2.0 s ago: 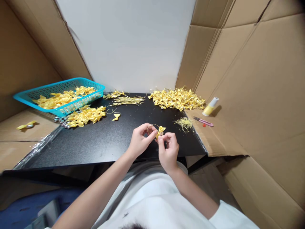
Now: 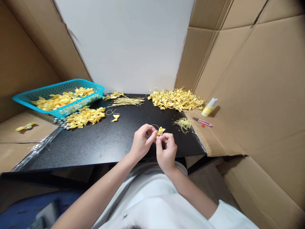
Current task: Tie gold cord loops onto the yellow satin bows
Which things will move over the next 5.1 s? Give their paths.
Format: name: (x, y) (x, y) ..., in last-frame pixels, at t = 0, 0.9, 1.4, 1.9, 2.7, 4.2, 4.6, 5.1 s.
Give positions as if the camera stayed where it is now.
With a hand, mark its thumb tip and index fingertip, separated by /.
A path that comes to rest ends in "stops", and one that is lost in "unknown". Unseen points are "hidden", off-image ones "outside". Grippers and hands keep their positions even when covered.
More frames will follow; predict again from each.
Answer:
yellow satin bow with gold cord loop: (160, 132) (160, 130) (160, 131) (159, 134) (153, 128) (150, 122) stops
right hand: (159, 138)/(160, 140) (161, 132)/(165, 135) (160, 133)/(164, 136) (160, 138)/(163, 140) (156, 132)/(153, 133) (152, 120)/(150, 121) (153, 120)/(151, 121) (154, 118)/(153, 121)

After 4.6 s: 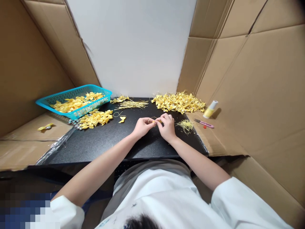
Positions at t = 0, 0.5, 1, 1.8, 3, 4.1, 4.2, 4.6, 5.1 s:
yellow satin bow with gold cord loop: (155, 122) (155, 123) (156, 123) (156, 123) (154, 125) (160, 126) (160, 126) (153, 126) (153, 125)
left hand: (157, 122)/(155, 126) (157, 124)/(154, 126) (157, 124)/(155, 126) (154, 125)/(155, 126) (154, 125)/(151, 127) (160, 124)/(159, 123) (160, 122)/(159, 123) (159, 119)/(157, 122) (158, 118)/(157, 118)
right hand: (157, 121)/(155, 122) (158, 120)/(157, 122) (158, 119)/(158, 121) (161, 116)/(161, 118) (157, 118)/(158, 120) (159, 117)/(159, 119) (159, 117)/(158, 119) (190, 120)/(191, 118) (206, 121)/(207, 121)

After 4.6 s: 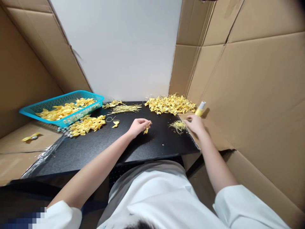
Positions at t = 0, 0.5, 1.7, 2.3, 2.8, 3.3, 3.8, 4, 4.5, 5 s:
yellow satin bow with gold cord loop: (146, 130) (147, 129) (151, 132) (151, 125) (151, 130) stops
pink thread snips: (188, 120) (193, 121) (161, 124) (161, 123) (158, 125) stops
left hand: (152, 122)/(151, 125) (151, 121)/(150, 121) (154, 127)/(154, 120) (152, 123)/(153, 118) (154, 125)/(153, 120) (154, 124)/(153, 120) (153, 124)/(153, 121) (153, 125)/(153, 121) (153, 125)/(153, 122) (147, 127)/(152, 123)
right hand: (182, 121)/(183, 119) (196, 121)/(197, 121) (160, 124)/(159, 128) (160, 124)/(159, 128) (159, 124)/(158, 129) (160, 124)/(158, 129) (159, 125)/(158, 130) (159, 125)/(158, 130) (160, 124)/(158, 130) (159, 125)/(159, 126)

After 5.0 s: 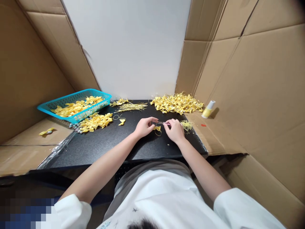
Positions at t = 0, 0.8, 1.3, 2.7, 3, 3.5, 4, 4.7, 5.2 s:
left hand: (153, 126)/(158, 121) (154, 126)/(160, 121) (154, 122)/(160, 121) (157, 119)/(156, 119) stops

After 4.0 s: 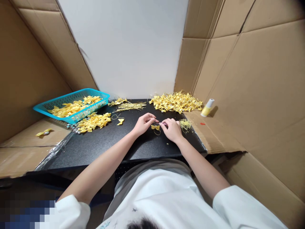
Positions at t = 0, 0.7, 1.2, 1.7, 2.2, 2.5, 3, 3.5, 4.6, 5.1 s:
pink thread snips: (162, 123) (162, 124) (161, 124) (167, 122) (172, 121) (177, 120) (175, 121) (201, 122) (223, 132) (223, 132)
left hand: (156, 119)/(155, 119) (156, 120)/(154, 120) (155, 120)/(154, 119) (154, 116)/(152, 117) (158, 121)/(155, 123) (157, 120)/(154, 122) (159, 122)/(156, 125) (158, 121)/(154, 123) (160, 123)/(159, 122) (155, 117)/(154, 118)
right hand: (160, 123)/(161, 126) (160, 124)/(161, 126) (160, 123)/(161, 126) (158, 126)/(164, 126) (160, 122)/(171, 126) (165, 119)/(171, 123) (162, 123)/(167, 126) (189, 121)/(190, 122) (166, 119)/(163, 120) (204, 123)/(203, 123)

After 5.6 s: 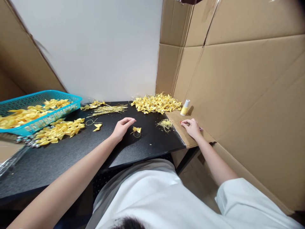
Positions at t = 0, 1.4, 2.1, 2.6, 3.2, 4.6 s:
yellow satin bow with gold cord loop: (137, 130) (134, 128) (133, 128) (135, 129) (136, 129) (131, 123)
left hand: (136, 120)/(135, 121) (134, 129)/(137, 127) (136, 130)/(136, 122) (134, 128)/(133, 126) (137, 129)/(135, 130) (134, 121)/(136, 122)
right hand: (182, 123)/(181, 123) (137, 124)/(138, 126) (137, 128)/(136, 126) (136, 127)/(136, 127) (135, 125)/(136, 126) (136, 122)/(136, 124)

